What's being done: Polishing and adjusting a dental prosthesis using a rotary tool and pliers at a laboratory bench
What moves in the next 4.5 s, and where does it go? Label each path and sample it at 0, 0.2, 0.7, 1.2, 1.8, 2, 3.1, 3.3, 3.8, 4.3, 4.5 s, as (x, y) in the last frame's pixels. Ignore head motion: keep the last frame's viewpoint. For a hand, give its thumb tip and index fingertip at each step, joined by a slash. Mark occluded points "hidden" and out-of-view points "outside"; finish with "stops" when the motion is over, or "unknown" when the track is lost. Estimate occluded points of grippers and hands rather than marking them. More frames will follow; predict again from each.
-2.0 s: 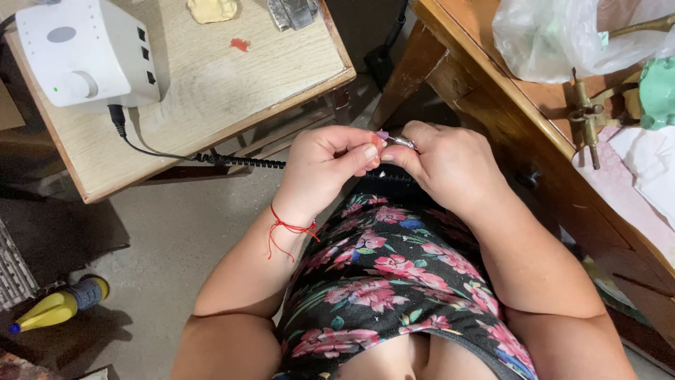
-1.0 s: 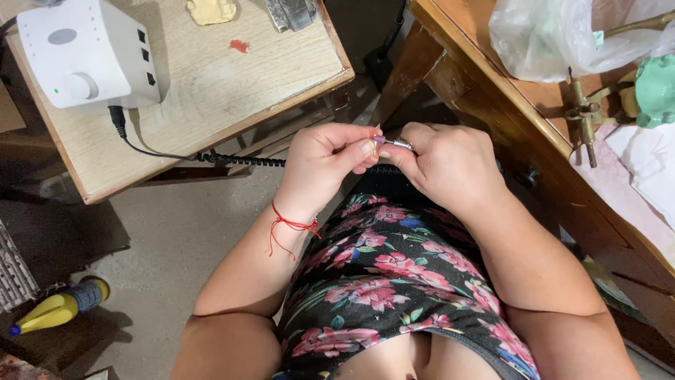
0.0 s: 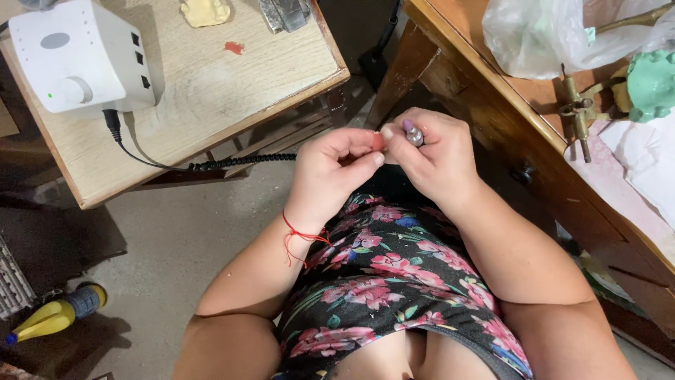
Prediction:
rotary handpiece with purple bur: (416, 136) (423, 123) (401, 140) (396, 141) (394, 139) (394, 137) (393, 140) (409, 131) (409, 127) (415, 150) (413, 154)
small pink partial denture: (378, 141) (376, 140) (371, 137) (368, 135) (365, 135) (367, 134) (365, 132) (369, 134) (366, 138) (367, 146) (366, 146)
left hand: (384, 158)/(383, 140) (379, 154)/(379, 135) (373, 153)/(372, 129) (373, 152)/(371, 128) (367, 151)/(367, 129) (368, 151)/(370, 130) (368, 148)/(368, 126) (370, 151)/(369, 129) (368, 152)/(369, 135) (364, 151)/(367, 149) (364, 153)/(367, 150)
right hand: (381, 125)/(386, 136) (402, 124)/(393, 118) (376, 144)/(402, 138) (371, 143)/(395, 136) (372, 143)/(397, 136) (371, 143)/(398, 136) (371, 141)/(397, 137) (374, 145)/(388, 131) (380, 132)/(379, 131) (372, 155)/(379, 148) (369, 157)/(375, 153)

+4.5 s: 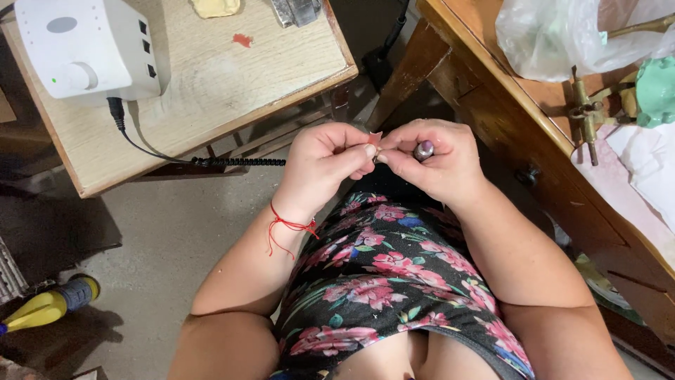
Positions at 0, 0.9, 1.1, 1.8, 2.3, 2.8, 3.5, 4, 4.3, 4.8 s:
rotary handpiece with purple bur: (423, 151) (407, 155) (409, 155) (408, 154) (434, 144) (419, 141) (357, 114) (40, 55) outside outside
small pink partial denture: (376, 142) (384, 162) (385, 161) (386, 161) (385, 146) (373, 149) hidden hidden hidden (374, 226)
left hand: (373, 149)/(375, 147) (381, 155)/(380, 169) (381, 154)/(380, 170) (383, 154)/(379, 170) (381, 143)/(378, 153) (367, 146)/(365, 135) (179, 78)/(162, 76) (161, 93)/(156, 91) (159, 87)/(156, 81) (370, 229)/(366, 223)
right hand: (378, 153)/(385, 149) (383, 175)/(404, 157) (381, 176)/(401, 157) (383, 177)/(402, 157) (384, 148)/(390, 144) (380, 146)/(371, 138) (351, 114)/(361, 117) (182, 81)/(161, 51) (225, 84)/(234, 87) (544, 279)/(549, 250)

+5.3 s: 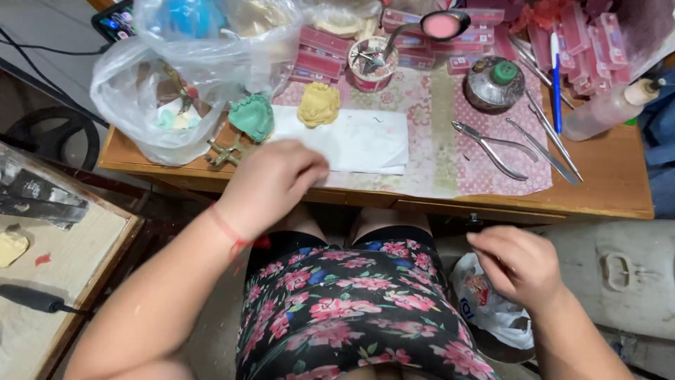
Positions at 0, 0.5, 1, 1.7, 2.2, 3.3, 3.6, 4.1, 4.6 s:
small pink partial denture: (266, 230) (357, 142) (357, 142) (365, 145) (376, 139) (384, 123) (376, 124) (374, 128) (377, 147)
yellow plaster dental cast: (319, 104) (319, 104) (319, 104) (319, 104) (319, 104) (357, 138) (360, 141) (362, 144) (365, 156)
left hand: (324, 169)/(324, 166) (324, 158)/(330, 149) (53, 295)/(108, 231) (339, 94)/(357, 86) (303, 129)/(342, 84) (373, 150)/(353, 108) (380, 152)/(354, 113) (381, 158)/(356, 121) (371, 163)/(353, 132)
right hand: (474, 251)/(467, 241) (424, 189)/(417, 181) (278, 228)/(268, 191) (363, 147)/(369, 145) (379, 145)/(379, 133) (377, 128)/(397, 105) (375, 128)/(389, 110) (372, 126)/(383, 108) (374, 154)/(392, 125)

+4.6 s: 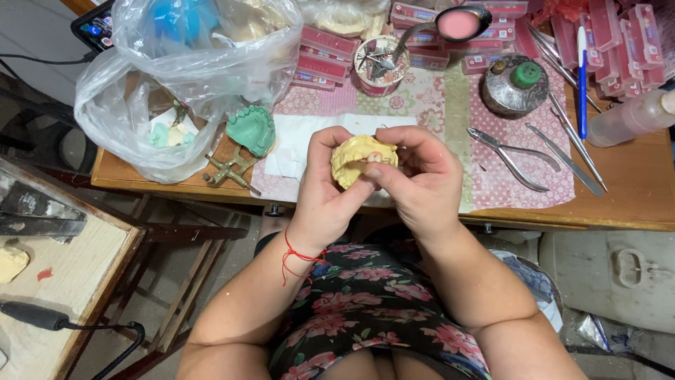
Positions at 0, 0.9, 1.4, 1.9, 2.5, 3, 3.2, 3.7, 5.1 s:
small pink partial denture: (372, 158) (364, 188) (361, 180) (358, 184) (366, 191) (349, 173) (353, 168) (347, 162) hidden
yellow plaster dental cast: (362, 160) (348, 183) (343, 182) (347, 183) (346, 193) (339, 174) (342, 162) (349, 147) (340, 144)
small bent wire clasp: (384, 126) (384, 126) (384, 126) (384, 126) (384, 126) (384, 126) (384, 126) (384, 126) (386, 140)
left hand: (367, 175)/(345, 143) (355, 192)/(343, 160) (351, 185)/(337, 163) (363, 189)/(357, 160) (362, 193)/(361, 175) (351, 186)/(346, 151) (340, 167)/(354, 137) (336, 142)/(352, 132) (380, 138)/(378, 139)
right hand: (369, 167)/(386, 134) (382, 187)/(375, 166) (381, 184)/(369, 162) (373, 190)/(374, 165) (371, 189)/(382, 169) (434, 162)/(430, 153) (464, 151)/(465, 143) (403, 129)/(404, 124) (396, 145)/(398, 136)

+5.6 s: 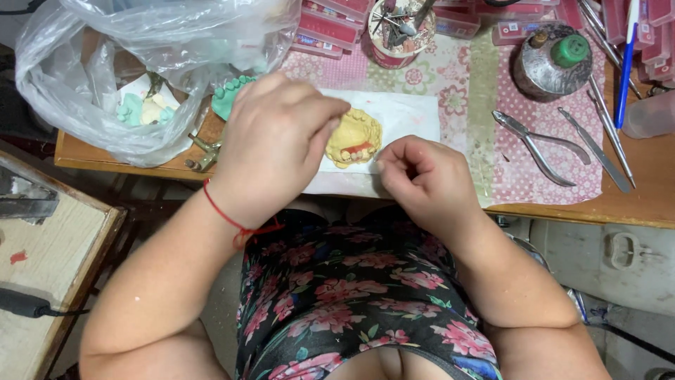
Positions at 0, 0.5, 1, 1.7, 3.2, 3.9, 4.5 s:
left hand: (340, 124)/(348, 114) (368, 161)/(366, 152) (368, 156)/(363, 152) (369, 157)/(364, 152) (368, 156)/(362, 153) (369, 157)/(361, 141) (368, 159)/(361, 139)
right hand: (381, 164)/(385, 171) (379, 160)/(386, 168) (384, 153)/(391, 152) (379, 157)/(382, 133) (379, 151)/(379, 144) stops

